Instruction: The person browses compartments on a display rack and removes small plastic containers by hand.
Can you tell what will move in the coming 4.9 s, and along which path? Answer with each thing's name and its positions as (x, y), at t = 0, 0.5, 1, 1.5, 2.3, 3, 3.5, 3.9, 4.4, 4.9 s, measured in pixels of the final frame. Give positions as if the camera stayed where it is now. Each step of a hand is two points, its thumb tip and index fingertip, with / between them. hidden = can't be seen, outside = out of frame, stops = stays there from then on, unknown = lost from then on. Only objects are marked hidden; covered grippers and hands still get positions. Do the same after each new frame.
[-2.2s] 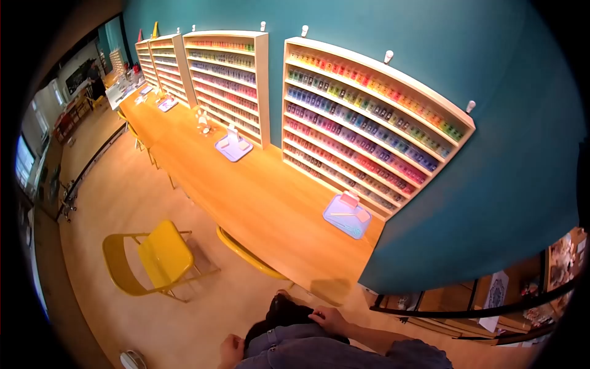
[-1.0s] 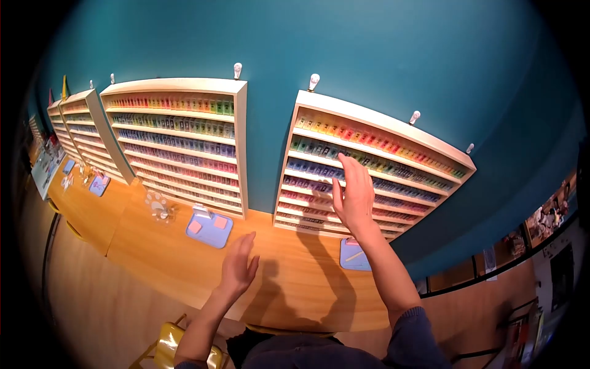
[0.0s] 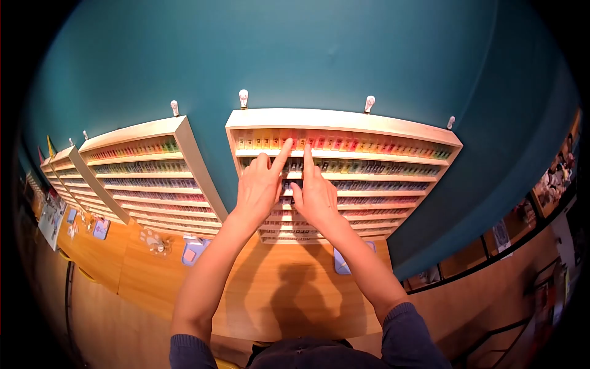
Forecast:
left hand: (275, 178)/(290, 140) (274, 175)/(292, 144) (280, 179)/(293, 151) (287, 175)/(304, 144) (320, 165)/(349, 140) (318, 167)/(346, 141) (355, 164)/(381, 128) (352, 165)/(380, 141) (353, 160)/(378, 140) (347, 158)/(376, 140)
right hand: (294, 186)/(310, 146) (299, 175)/(309, 137) (303, 176)/(309, 143) (307, 169)/(320, 133) (351, 171)/(367, 141) (346, 173)/(370, 142) (351, 176)/(378, 146) (360, 174)/(385, 146) (382, 171)/(411, 149) (374, 176)/(402, 152)

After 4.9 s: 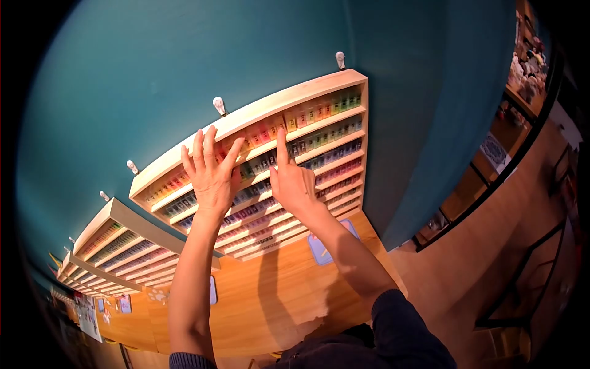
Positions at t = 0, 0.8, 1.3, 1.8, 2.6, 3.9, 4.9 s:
right hand: (274, 169)/(288, 129) (302, 145)/(331, 111) (321, 136)/(347, 107) (326, 136)/(351, 107) (345, 155)/(360, 131) (332, 161)/(348, 133) (327, 156)/(340, 133)

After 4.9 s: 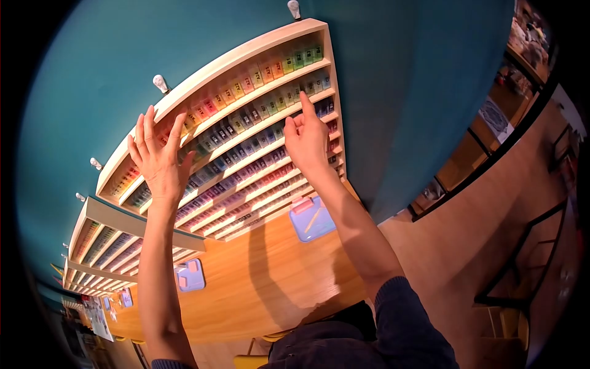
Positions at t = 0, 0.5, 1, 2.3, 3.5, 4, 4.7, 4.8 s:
right hand: (289, 121)/(305, 93) (296, 100)/(304, 85) (305, 98)/(306, 82) (317, 103)/(330, 94) (317, 99)/(315, 77) (316, 103)/(312, 78) (297, 116)/(283, 97) (297, 117)/(284, 98)

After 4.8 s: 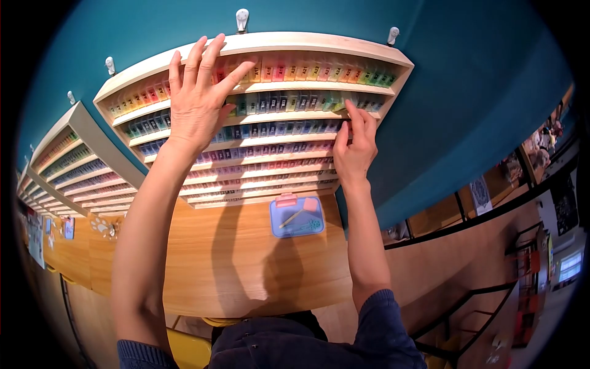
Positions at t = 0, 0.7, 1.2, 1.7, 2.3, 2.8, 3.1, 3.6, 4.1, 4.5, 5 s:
gray-green bead container: (323, 101) (322, 100) (322, 104) (324, 99) (303, 101) (305, 100) hidden hidden hidden hidden hidden
right hand: (348, 124)/(348, 103) (318, 122)/(315, 95) (318, 132)/(316, 103) (317, 125)/(313, 96) (299, 132)/(292, 105) (297, 130)/(290, 100) (298, 132)/(295, 104) (294, 127)/(288, 98) (280, 135)/(274, 106) (280, 136)/(273, 111) (278, 119)/(274, 95)

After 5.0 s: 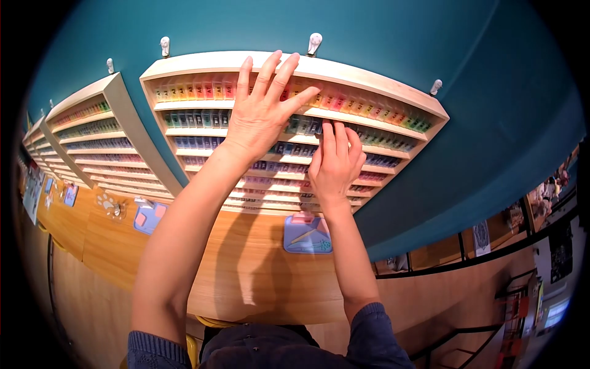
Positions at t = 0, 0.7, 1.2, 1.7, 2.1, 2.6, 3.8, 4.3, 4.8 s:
olive green bead container: hidden hidden hidden (282, 124) (282, 124) (282, 124) (275, 129) (279, 129) (269, 124)
left hand: (280, 115)/(315, 86) (280, 103)/(313, 87) (278, 104)/(314, 85) (217, 91)/(227, 38) (207, 102)/(204, 51) stops
right hand: (325, 144)/(328, 122) (320, 152)/(324, 127) (306, 154)/(307, 128) (308, 154)/(309, 126) (295, 136)/(308, 121) (277, 145)/(278, 118) (270, 141)/(276, 114) (268, 131)/(276, 121) (263, 133)/(263, 118)

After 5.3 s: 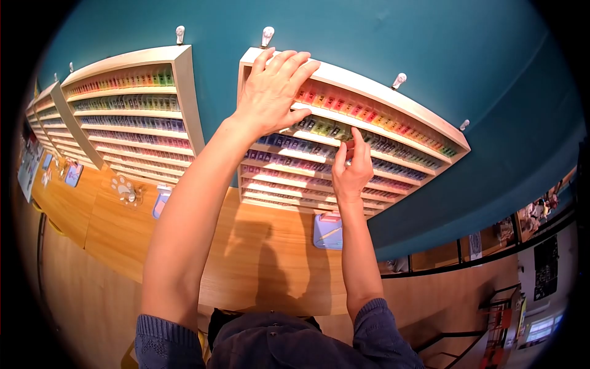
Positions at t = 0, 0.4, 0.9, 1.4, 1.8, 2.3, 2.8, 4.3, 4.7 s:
olive green bead container: (348, 136) (334, 134) (338, 131) hidden hidden hidden hidden hidden hidden
right hand: (342, 145)/(350, 129) (337, 145)/(342, 131) (334, 138)/(343, 124) (326, 145)/(331, 125) (317, 150)/(325, 127) (317, 148)/(323, 123) (301, 148)/(305, 121) (306, 134)/(309, 119) (298, 122)/(306, 118)

